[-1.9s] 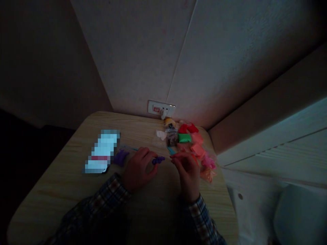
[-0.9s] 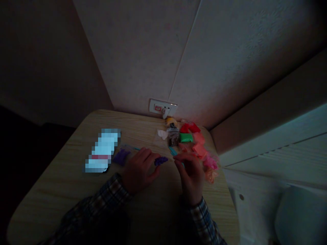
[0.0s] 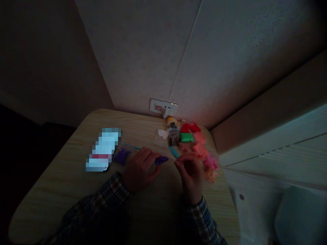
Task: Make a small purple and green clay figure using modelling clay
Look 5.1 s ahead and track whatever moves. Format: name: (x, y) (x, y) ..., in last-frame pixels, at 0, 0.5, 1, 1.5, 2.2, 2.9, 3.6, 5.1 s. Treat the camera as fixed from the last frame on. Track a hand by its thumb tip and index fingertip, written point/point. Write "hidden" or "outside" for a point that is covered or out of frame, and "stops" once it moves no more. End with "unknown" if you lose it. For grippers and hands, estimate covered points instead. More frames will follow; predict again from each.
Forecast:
purple clay grape cluster: (161, 160) (161, 161) (162, 161) (161, 163) (163, 164) (164, 161) (162, 158) (155, 167)
left hand: (158, 164)/(160, 157) (159, 164)/(161, 158) (158, 164)/(161, 158) (159, 165)/(162, 160) (159, 166)/(162, 161) (157, 163)/(163, 155) (159, 160)/(161, 153) (145, 147)/(150, 141)
right hand: (177, 161)/(177, 162) (175, 161)/(176, 161) (175, 161)/(175, 159) (166, 164)/(165, 163) (164, 164)/(165, 160) (163, 165)/(163, 156) (164, 165)/(164, 156) (163, 162)/(162, 165)

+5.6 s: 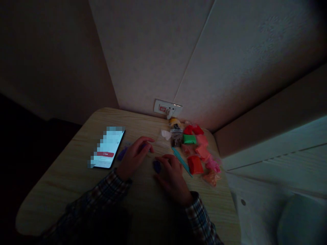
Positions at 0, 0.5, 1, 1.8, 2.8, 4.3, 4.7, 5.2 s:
small purple clay lump: (144, 147) (144, 147) (149, 148) hidden (162, 166) hidden hidden hidden
left hand: (151, 144)/(154, 142) (152, 147)/(154, 148) (153, 151)/(156, 148) (163, 169)/(163, 168) (163, 167)/(162, 167) (149, 156)/(151, 147) (155, 155)/(158, 151) (164, 166)/(166, 164)
right hand: (156, 175)/(156, 158) (159, 173)/(159, 160) (160, 173)/(160, 160) (165, 168)/(163, 168) (171, 166)/(166, 165) (174, 161)/(174, 161) (170, 162)/(168, 163) (166, 164)/(167, 159)

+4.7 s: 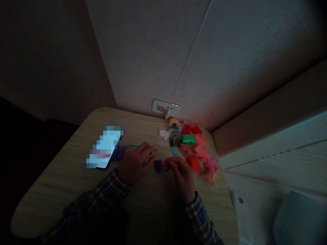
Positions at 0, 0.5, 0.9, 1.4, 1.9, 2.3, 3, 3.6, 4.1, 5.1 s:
purple clay grape cluster: (158, 165) (158, 165) (158, 165) (161, 161) (163, 161) (165, 160) (163, 161) (164, 161) stops
left hand: (153, 155)/(157, 151) (163, 166)/(164, 164) (151, 150)/(154, 151) (150, 146)/(150, 148) (152, 150)/(149, 151) (156, 153)/(153, 154) (157, 156)/(155, 159) (157, 154)/(157, 156) (158, 158)/(160, 156) (158, 160)/(163, 159)
right hand: (169, 161)/(166, 163) (164, 163)/(166, 158) (160, 166)/(165, 156) (159, 169)/(161, 156) (161, 167)/(163, 155) stops

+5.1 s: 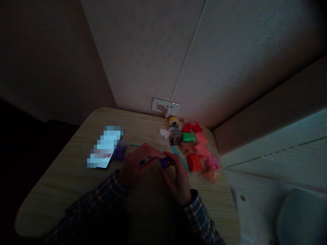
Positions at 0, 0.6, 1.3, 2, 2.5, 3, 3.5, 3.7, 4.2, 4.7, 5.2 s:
small purple clay lump: (142, 163) (142, 163) (142, 163) (142, 163) (142, 163) (142, 163) (144, 158) (151, 154) (157, 149) (168, 147) (165, 156)
plastic bag of purple clay: (120, 152) (120, 152) (120, 152) (120, 152) (120, 152) (120, 152) (120, 152) (120, 152) (124, 155) (130, 158) (146, 167)
left hand: (157, 159)/(163, 158) (161, 160)/(161, 152) (161, 158)/(160, 152) (149, 147)/(151, 146) (146, 143)/(149, 144) (147, 149)/(150, 146) (146, 160)/(151, 157) (149, 156)/(155, 148) (141, 144)/(144, 134) (134, 145)/(137, 145) (154, 158)/(155, 146)
right hand: (162, 168)/(163, 154) (161, 169)/(161, 154) (159, 169)/(161, 154) (155, 171)/(159, 158) (185, 147)/(188, 140) (182, 140)/(191, 130) (185, 140)/(191, 131) (175, 144)/(173, 137) (158, 151)/(158, 148) (169, 147)/(163, 146) (156, 155)/(157, 160)

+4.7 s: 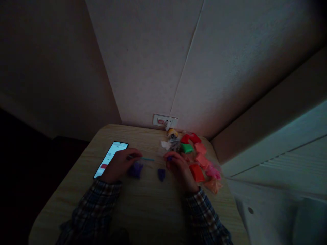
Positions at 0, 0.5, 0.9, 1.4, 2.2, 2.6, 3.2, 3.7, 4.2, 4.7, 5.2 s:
small purple clay lump: (170, 159) (167, 166) (167, 168) (168, 169) (166, 170) (170, 166) (168, 169) (168, 168) hidden hidden hidden
plastic bag of purple clay: (135, 169) (151, 177) (153, 180) (152, 178) (153, 174) (163, 161) (160, 159) (160, 159) (159, 157) (159, 159) (159, 161)
left hand: (139, 158)/(142, 157) (157, 169)/(158, 158) (159, 170)/(158, 171) (157, 167)/(156, 168) (156, 164)/(157, 158) (159, 165)/(161, 162) (158, 166)/(157, 167) (159, 166)/(157, 167) (155, 167)/(159, 168) (155, 166)/(157, 170) (157, 166)/(160, 155)
right hand: (170, 158)/(165, 157) (159, 166)/(161, 171) (160, 166)/(162, 172) (160, 172)/(162, 175) (159, 172)/(161, 175) (162, 164)/(163, 168) (158, 168)/(160, 172) (159, 167)/(160, 171) (158, 167)/(159, 172) (159, 168)/(159, 178) (163, 164)/(164, 175)

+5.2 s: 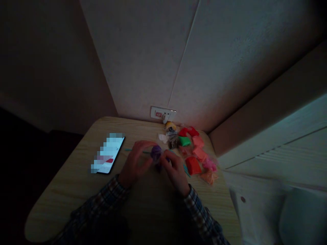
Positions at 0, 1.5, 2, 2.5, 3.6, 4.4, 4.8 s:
plastic bag of purple clay: (156, 153) (152, 158) (153, 161) (153, 160) (150, 159) (152, 161) (150, 167)
left hand: (154, 158)/(157, 147) (153, 162)/(154, 148) (159, 166)/(156, 149) (155, 164)/(156, 150) (154, 162)/(151, 148) (154, 156)/(152, 157) (155, 157)/(152, 158)
right hand: (160, 156)/(161, 167) (166, 156)/(158, 152) (164, 156)/(158, 152) (162, 157)/(158, 151) (157, 161)/(153, 153) (160, 158)/(160, 153) (158, 161)/(159, 170)

